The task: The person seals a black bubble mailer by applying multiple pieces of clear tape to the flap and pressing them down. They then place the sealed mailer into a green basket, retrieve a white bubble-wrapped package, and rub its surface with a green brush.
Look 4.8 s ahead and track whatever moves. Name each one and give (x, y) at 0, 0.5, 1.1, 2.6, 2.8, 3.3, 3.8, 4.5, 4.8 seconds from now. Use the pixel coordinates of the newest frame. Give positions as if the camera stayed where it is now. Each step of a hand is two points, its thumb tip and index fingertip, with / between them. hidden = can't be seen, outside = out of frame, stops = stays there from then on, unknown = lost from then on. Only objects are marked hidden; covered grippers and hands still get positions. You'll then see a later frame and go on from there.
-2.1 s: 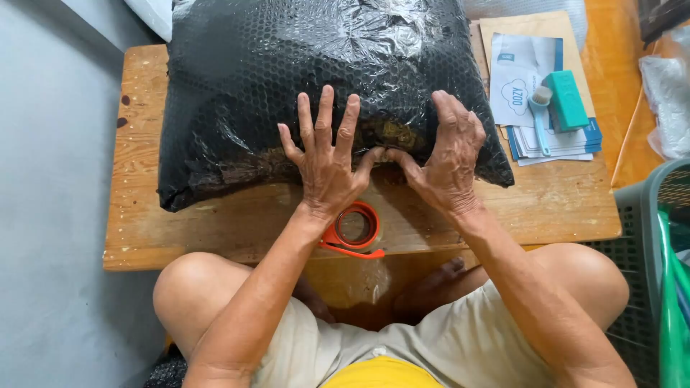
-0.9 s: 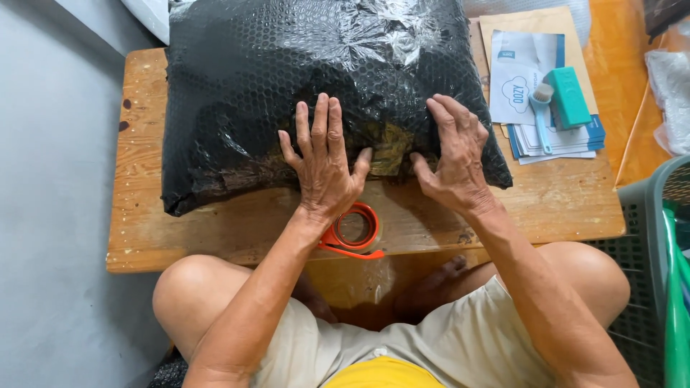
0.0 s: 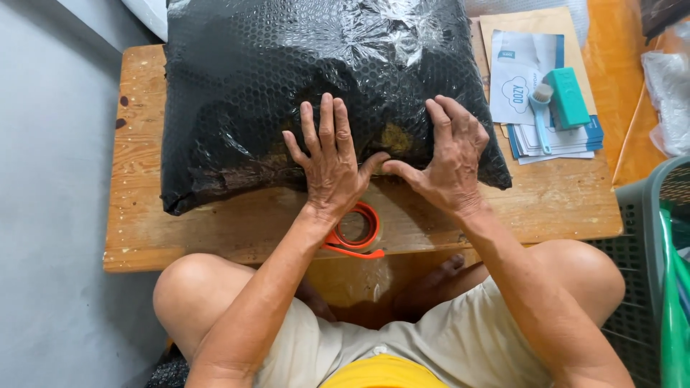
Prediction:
black bubble mailer: (327, 88) (327, 88) (327, 88) (327, 88) (327, 88) (347, 84) (328, 100) (333, 116) (320, 124)
orange tape dispenser: (351, 232) (351, 232) (351, 232) (442, 226) (503, 213) (536, 206) stops
left hand: (391, 153)/(342, 102) (367, 175)/(345, 102) (378, 166)/(369, 123) (331, 167)/(294, 104) (253, 128)/(178, 90) (179, 130)/(185, 139) (49, 121)/(52, 85) (246, 32)/(220, 33) (240, 143)/(151, 130)
right hand: (381, 166)/(426, 100) (384, 170)/(431, 99) (385, 162)/(424, 98) (458, 252)/(466, 234) (524, 240)/(524, 222) (491, 150)/(509, 107) (634, 62)/(637, 20) (442, 128)/(458, 106) (379, 256)/(379, 264)

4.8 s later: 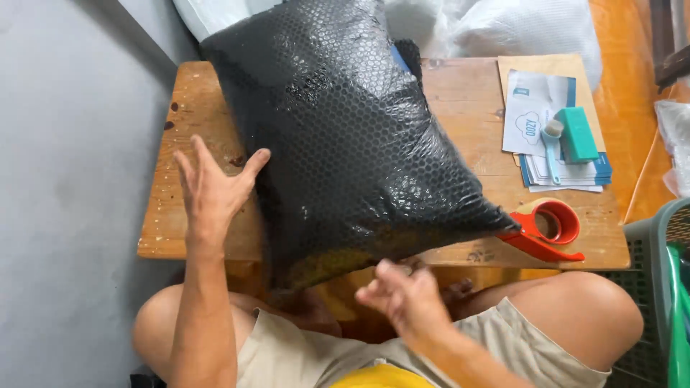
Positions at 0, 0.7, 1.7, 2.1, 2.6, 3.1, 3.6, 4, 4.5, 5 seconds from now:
orange tape dispenser: (540, 231) (540, 231) (540, 231) (540, 231) (540, 231) (524, 221) (433, 290) (411, 295) (400, 303) (400, 312)
left hand: (266, 155)/(190, 140) (269, 106)/(268, 72) (385, 180)/(373, 183) (377, 187)/(365, 186) (364, 174)/(356, 177) (362, 168)/(358, 167) (385, 233)/(388, 225) (381, 251)/(394, 244) (384, 269)/(383, 249) (380, 261)/(376, 241)
right hand: (384, 268)/(384, 277) (333, 326)/(362, 258) (389, 188)/(398, 185) (379, 183)/(409, 159) (478, 177)/(497, 167) (507, 237)/(537, 224) (440, 302)/(435, 290) (413, 310)/(413, 299) (404, 316)/(405, 308) (403, 322)/(406, 324)

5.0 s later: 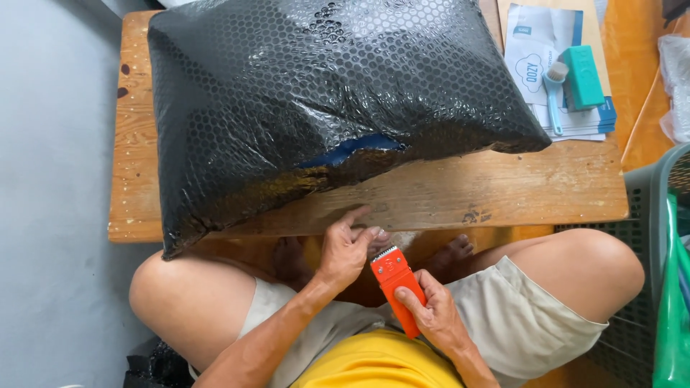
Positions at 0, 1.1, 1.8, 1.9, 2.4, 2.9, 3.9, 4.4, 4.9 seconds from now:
black bubble mailer: (321, 97) (321, 97) (321, 97) (321, 97) (321, 97) (321, 97) (319, 78) (322, 79) (328, 76)
orange tape dispenser: (398, 287) (427, 256) (526, 183) stops
piece of clear tape: (379, 242) (461, 320) (390, 237) (399, 241) (446, 209) (378, 174) (359, 149) (366, 149) (362, 141)
left hand: (374, 232)/(369, 210) (473, 372)/(490, 361) (365, 252)/(391, 196) (375, 266)/(393, 197) (373, 206)/(332, 163) (357, 166)/(352, 143) (357, 151)/(351, 151) (358, 147)/(347, 150) (358, 141)/(348, 142)
right hand: (400, 293)/(403, 295) (426, 265)/(435, 278) (455, 226)/(452, 202) (435, 238)/(415, 212) (463, 208)/(465, 204) (396, 173)/(394, 171) (361, 139)/(372, 145) (369, 143)/(388, 107) (369, 135)/(380, 130)

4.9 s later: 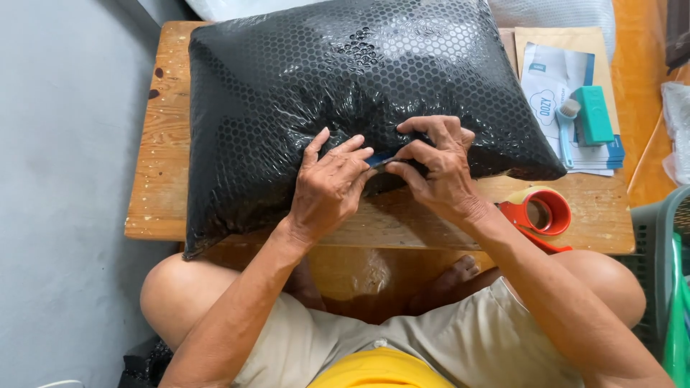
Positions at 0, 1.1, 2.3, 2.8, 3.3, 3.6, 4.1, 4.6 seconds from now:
piece of clear tape: (379, 168) (372, 156) hidden (381, 173) stops
left hand: (375, 168)/(366, 168) (368, 141)/(356, 131) (362, 173)/(366, 135) (372, 183)/(361, 135) (369, 185)/(373, 151) (376, 194)/(372, 150) (369, 182)/(373, 148) (363, 182)/(354, 166)
right hand: (386, 163)/(397, 160) (384, 141)/(407, 133) (353, 195)/(372, 136) (387, 174)/(437, 119) (385, 154)/(442, 109) (390, 151)/(443, 108) (402, 143)/(442, 109) (490, 225)/(535, 209)

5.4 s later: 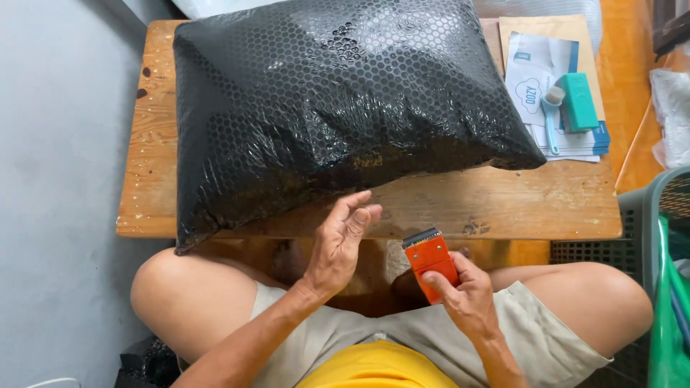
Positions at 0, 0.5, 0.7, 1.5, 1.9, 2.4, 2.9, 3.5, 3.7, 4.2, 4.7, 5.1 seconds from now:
orange tape dispenser: (430, 264) (396, 279) (392, 282) (389, 292) (397, 287) (408, 284) (409, 279) (409, 278) (410, 278) (405, 276) (404, 271) (479, 226)
piece of clear tape: hidden hidden hidden (369, 244) (393, 271) (402, 255) (400, 251) (395, 247) (397, 248) (386, 237) (438, 312) (391, 236)
left hand: (364, 216)/(369, 196) (371, 233)/(378, 226) (376, 239)/(377, 230) (364, 229)/(351, 208) (388, 250)/(373, 214) (422, 298)/(435, 283) (425, 302)/(440, 283) (419, 291)/(432, 271) (414, 284)/(428, 264) (389, 239)/(373, 200) (456, 354)/(483, 355) (388, 256)/(380, 209)
right hand: (427, 278)/(429, 260) (395, 288)/(394, 284) (393, 289)/(393, 288) (384, 307)/(389, 304) (389, 296)/(390, 294) (412, 298)/(402, 288) (418, 294)/(408, 288) (406, 289)/(405, 286) (403, 287)/(403, 278) (396, 294)/(404, 279) (398, 277)/(394, 283) (455, 243)/(485, 237)

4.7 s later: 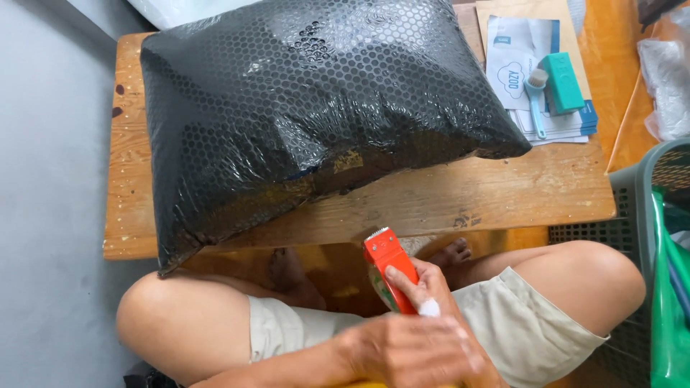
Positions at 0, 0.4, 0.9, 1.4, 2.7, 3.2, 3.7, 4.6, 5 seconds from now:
orange tape dispenser: (391, 269) (465, 217) (476, 195) stops
piece of clear tape: (429, 309) (373, 235) (358, 234) (369, 255) (341, 189) (342, 194) (337, 186) (300, 176) (299, 171)
left hand: (450, 351)/(476, 351) (370, 258)/(360, 208) (308, 239)/(345, 200) (382, 287)/(348, 228) (336, 200)/(329, 189) (343, 207)/(311, 173) (312, 182)/(295, 158) (300, 164)/(297, 172) (303, 181)/(298, 175)
right hand: (391, 273)/(388, 279) (447, 234)/(477, 225) (425, 246)/(428, 220) (397, 249)/(398, 244) (386, 205)/(389, 133) (360, 197)/(358, 190) (351, 182)/(352, 174) (309, 175)/(309, 167) (303, 169)/(307, 161)

